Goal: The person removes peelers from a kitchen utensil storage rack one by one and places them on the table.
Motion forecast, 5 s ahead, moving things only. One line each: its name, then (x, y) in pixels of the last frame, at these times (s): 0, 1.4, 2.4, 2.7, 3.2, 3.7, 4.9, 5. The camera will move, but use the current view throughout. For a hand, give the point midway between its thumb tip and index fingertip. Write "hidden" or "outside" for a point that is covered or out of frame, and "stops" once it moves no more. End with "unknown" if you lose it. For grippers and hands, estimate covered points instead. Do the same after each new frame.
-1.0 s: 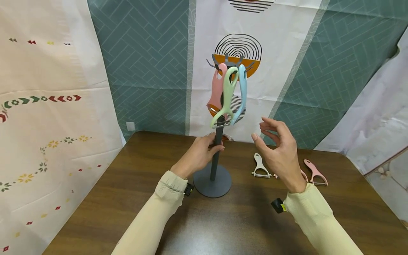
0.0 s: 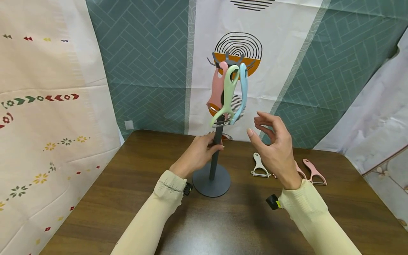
light blue peeler: (244, 94) (244, 94) (244, 94) (244, 94) (246, 92) (247, 90) (259, 93) (260, 95)
right hand: (251, 121) (240, 116) (236, 111) (236, 111) (237, 110) (238, 108) (249, 111) (250, 112)

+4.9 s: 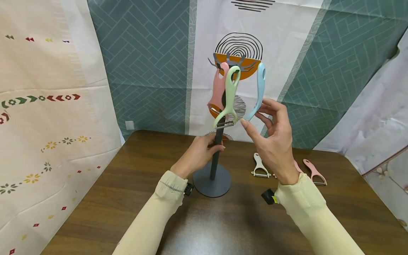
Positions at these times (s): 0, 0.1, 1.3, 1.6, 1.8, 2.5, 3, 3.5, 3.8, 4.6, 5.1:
light blue peeler: (260, 94) (261, 96) (264, 110) (265, 113) (265, 115) (265, 120) (267, 123) (269, 129) (270, 131) (271, 140) (271, 144)
left hand: (222, 148) (222, 148) (223, 147) (222, 147) (222, 148) (221, 144) (222, 139) stops
right hand: (250, 112) (251, 113) (256, 125) (258, 127) (258, 129) (257, 134) (261, 138) (262, 142) (263, 145) (265, 152) (266, 157)

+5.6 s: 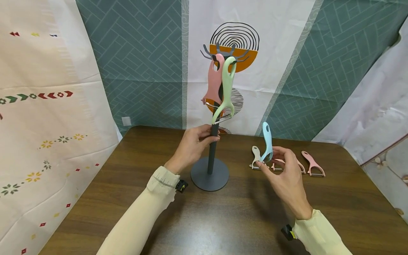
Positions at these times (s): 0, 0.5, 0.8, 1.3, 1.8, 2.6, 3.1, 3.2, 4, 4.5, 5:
light blue peeler: (268, 142) (268, 148) (267, 151) (266, 156) (266, 161) (265, 168) (265, 173) (265, 173) (267, 176) (267, 179) (267, 181)
right hand: (263, 156) (263, 161) (264, 165) (263, 170) (263, 175) (262, 181) (262, 185) (263, 185) (265, 188) (265, 191) (266, 193)

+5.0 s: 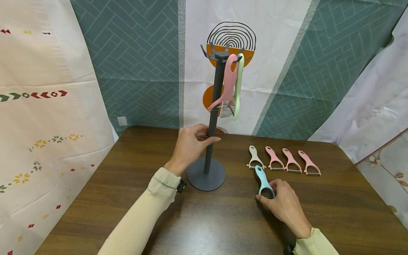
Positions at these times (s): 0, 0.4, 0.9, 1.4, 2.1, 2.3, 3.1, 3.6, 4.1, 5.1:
right hand: (262, 192) (260, 194) (258, 195) (258, 195) (259, 182) (260, 177) (258, 169) (255, 165) (253, 161) (249, 150)

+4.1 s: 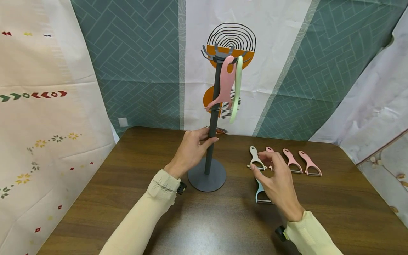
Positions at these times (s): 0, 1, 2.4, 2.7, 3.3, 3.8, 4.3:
right hand: (254, 161) (249, 150) (243, 138) (240, 135) (237, 127) (236, 122) (233, 118)

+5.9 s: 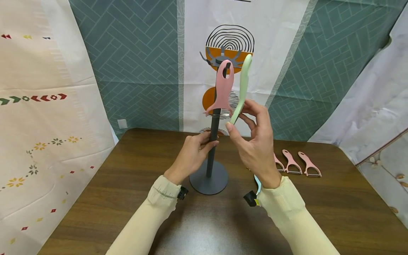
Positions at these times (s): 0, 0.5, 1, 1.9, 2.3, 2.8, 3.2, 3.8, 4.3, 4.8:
light green peeler: (244, 89) (250, 92) (254, 101) (263, 118) (266, 122) (268, 128) (275, 133) (280, 142) (284, 147) (284, 155)
right hand: (233, 112) (239, 114) (245, 122) (256, 136) (259, 140) (262, 145) (267, 150) (274, 158) (278, 162) (279, 171)

